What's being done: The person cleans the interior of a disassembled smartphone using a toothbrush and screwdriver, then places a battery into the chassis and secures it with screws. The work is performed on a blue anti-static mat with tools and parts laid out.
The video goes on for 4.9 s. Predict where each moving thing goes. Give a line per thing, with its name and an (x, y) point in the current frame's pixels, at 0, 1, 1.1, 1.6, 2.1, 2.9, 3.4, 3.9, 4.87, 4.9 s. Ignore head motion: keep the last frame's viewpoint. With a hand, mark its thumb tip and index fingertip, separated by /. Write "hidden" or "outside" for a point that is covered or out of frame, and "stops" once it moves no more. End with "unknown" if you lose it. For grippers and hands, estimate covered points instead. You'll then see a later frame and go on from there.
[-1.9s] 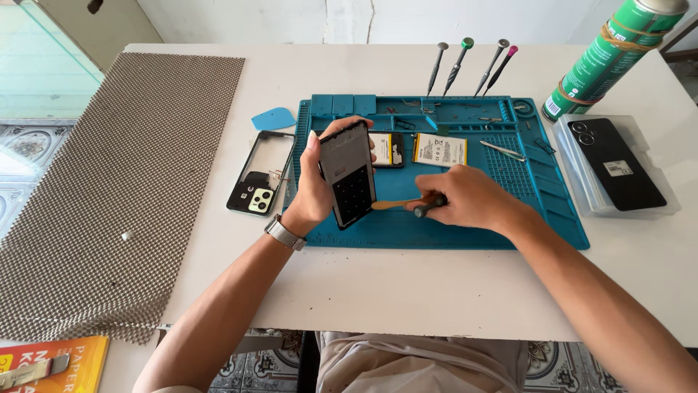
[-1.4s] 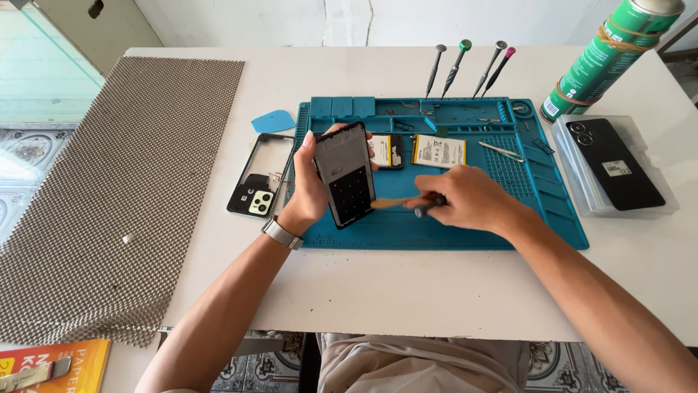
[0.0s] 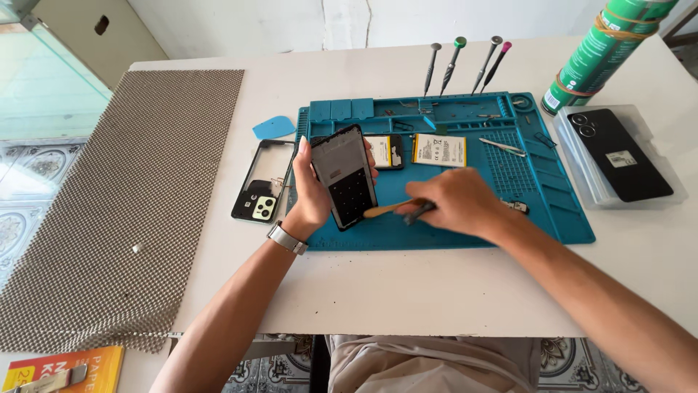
black and silver phone chassis: (345, 178) (364, 196) (366, 196) (364, 189) (364, 186) (338, 164) (349, 167) (417, 240) (416, 222) (415, 222)
wooden toothbrush: (414, 203) (367, 207) (382, 191) (389, 204) (396, 230) (430, 177) (446, 166) stops
dark screwdriver with silver cap: (421, 211) (364, 236) (384, 223) (399, 223) (405, 238) (439, 177) (420, 200) (453, 170) (452, 158) (452, 158)
left hand: (302, 136)/(368, 146) (325, 164)/(384, 165) (329, 171)/(380, 156) (324, 147)/(381, 145) (326, 144)/(385, 147) (279, 134)/(327, 113) (290, 135)/(332, 112) (423, 223)/(440, 192) (414, 204)/(438, 177) (414, 204)/(438, 177)
right hand: (410, 215)/(422, 208) (384, 212)/(400, 207) (391, 204)/(409, 204) (393, 210)/(414, 208) (412, 233)/(409, 229) (442, 173)/(434, 170) (405, 199)/(412, 214) (435, 171)/(439, 196) (467, 144)/(445, 181) (466, 144)/(445, 180)

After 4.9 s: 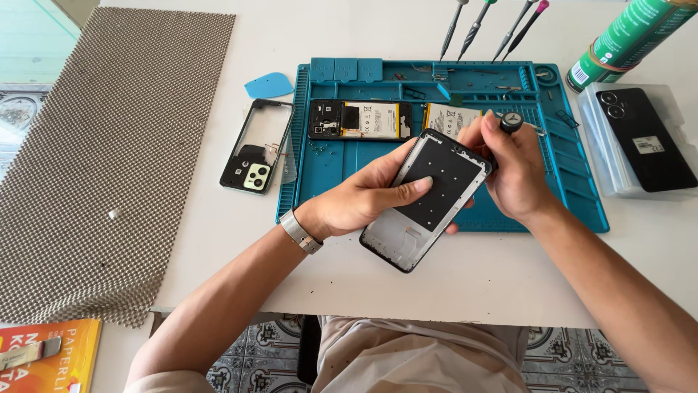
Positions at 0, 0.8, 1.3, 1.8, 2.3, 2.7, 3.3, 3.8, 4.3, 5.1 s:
black and silver phone chassis: (426, 201) (426, 197) (426, 197) (370, 144) (381, 156) (399, 176) (414, 184) stops
dark screwdriver with silver cap: (505, 130) (501, 132) (500, 132) (444, 176) (452, 196) stops
metal tweezers: (538, 131) (538, 131) (538, 131) (538, 131) (525, 119) (522, 81) (524, 78) (523, 119) (463, 129) (454, 124)
left hand: (429, 181)/(458, 152) (427, 181)/(454, 149) (427, 183)/(454, 151) (362, 105)/(381, 98) (374, 116)/(395, 106) (404, 137)/(422, 124) (418, 148)/(440, 133) (417, 150)/(436, 130) (416, 156)/(432, 135) (421, 164)/(434, 130)
right hand: (493, 115)/(461, 156) (488, 120)/(460, 159) (488, 121)/(459, 160) (427, 190)/(434, 174) (523, 122)/(527, 119) (513, 92)/(508, 92) (517, 107)/(503, 76) (520, 117)/(512, 101) (451, 150)/(471, 135) (446, 146)/(462, 135)

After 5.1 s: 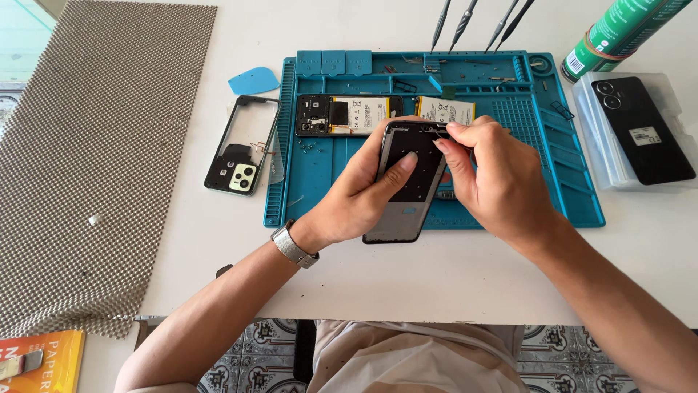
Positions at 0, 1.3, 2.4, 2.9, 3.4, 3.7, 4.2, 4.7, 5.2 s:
metal tweezers: (447, 130) (443, 133) (434, 137) (438, 137) (454, 135) (460, 135) (454, 137) stops
right hand: (440, 143)/(456, 132) (437, 142)/(453, 137) (435, 139)/(449, 150) (434, 143)/(451, 146) (440, 145)/(460, 141) (449, 143)/(471, 144) (443, 145)/(463, 148) stops

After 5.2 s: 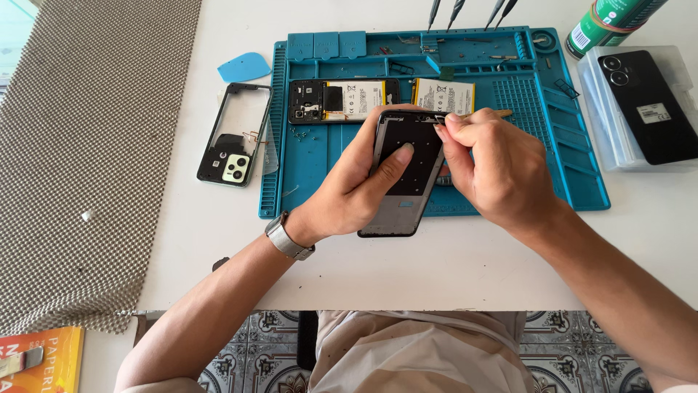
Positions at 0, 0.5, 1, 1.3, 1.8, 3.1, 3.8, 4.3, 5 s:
black and silver phone chassis: (402, 172) (402, 173) (404, 172) (404, 172) (400, 174) (397, 179) (396, 181) stops
metal tweezers: (443, 120) (442, 121) (444, 123) (444, 122) (438, 120) (437, 125) (435, 126) (475, 132) (470, 136)
left hand: (409, 155)/(421, 114) (410, 155)/(422, 115) (411, 155)/(423, 114) (411, 156)/(423, 115) (411, 154)/(422, 119) (411, 158)/(422, 121) (410, 162)/(421, 124) (406, 154)/(430, 132) (404, 148)/(433, 135)
right hand: (438, 127)/(455, 132) (439, 128)/(456, 134) (440, 129)/(459, 131) (438, 129)/(454, 133) (437, 126)/(451, 139) (433, 132)/(451, 139) (434, 131)/(449, 137) (457, 133)/(478, 117) (456, 139)/(456, 127)

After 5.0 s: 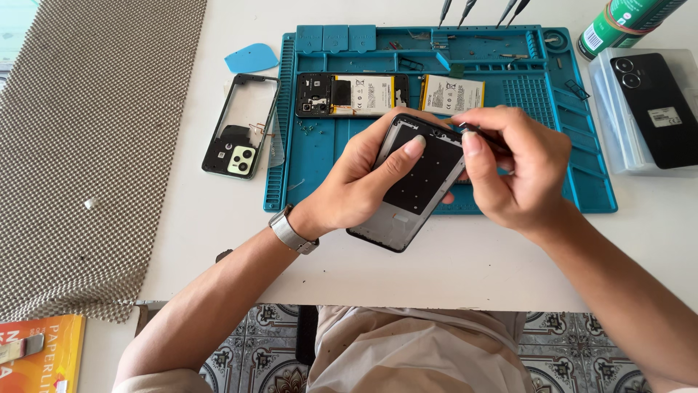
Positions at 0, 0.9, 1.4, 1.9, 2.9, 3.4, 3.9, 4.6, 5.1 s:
left hand: (416, 143)/(446, 131) (420, 150)/(443, 137) (427, 154)/(447, 139) (427, 154)/(448, 140) (419, 142)/(445, 129) (419, 143)/(445, 129) (430, 153)/(453, 139) stops
right hand: (469, 136)/(468, 124) (459, 133)/(468, 140) (453, 136)/(468, 146) (450, 136)/(466, 146) (463, 131)/(460, 136) (463, 132)/(466, 144) (456, 135)/(474, 153) (461, 137)/(469, 150) (457, 136)/(475, 156)

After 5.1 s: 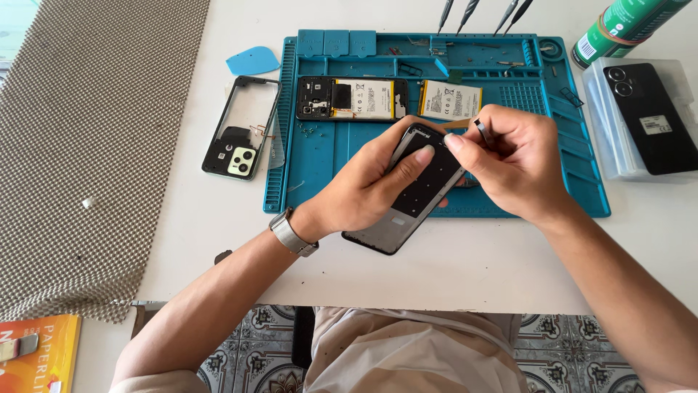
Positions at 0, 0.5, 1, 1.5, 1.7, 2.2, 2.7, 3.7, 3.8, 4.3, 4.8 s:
black and silver phone chassis: (406, 188) (407, 190) (405, 189) (406, 189) (405, 188) (405, 187) (403, 187) (365, 125) (369, 124) (385, 138) (365, 136)
dark screwdriver with silver cap: (466, 183) (466, 183) (466, 183) (466, 183) (466, 183) (466, 183) (466, 183) (466, 183) (466, 183) (490, 132) (504, 129)
metal tweezers: (483, 131) (483, 129) (485, 130) (485, 132) (484, 131) (481, 134) (476, 131) (521, 115) (521, 115) hidden hidden
left hand: (428, 155)/(451, 143) (425, 152)/(448, 143) (425, 149)/(445, 143) (428, 152)/(448, 143) (430, 151)/(447, 143) (429, 153)/(450, 138) (421, 145)/(446, 135) (328, 65)/(389, 56) (347, 84)/(380, 50) (394, 125)/(394, 74) (327, 79)/(375, 66)
right hand: (457, 141)/(474, 161) (465, 135)/(476, 157) (453, 145)/(469, 152) (452, 147)/(472, 151) (451, 148)/(472, 152) (446, 150)/(470, 154) (452, 145)/(466, 147) (450, 188)/(458, 156) (444, 204)/(445, 172) (457, 136)/(463, 121) (466, 117)/(482, 108)

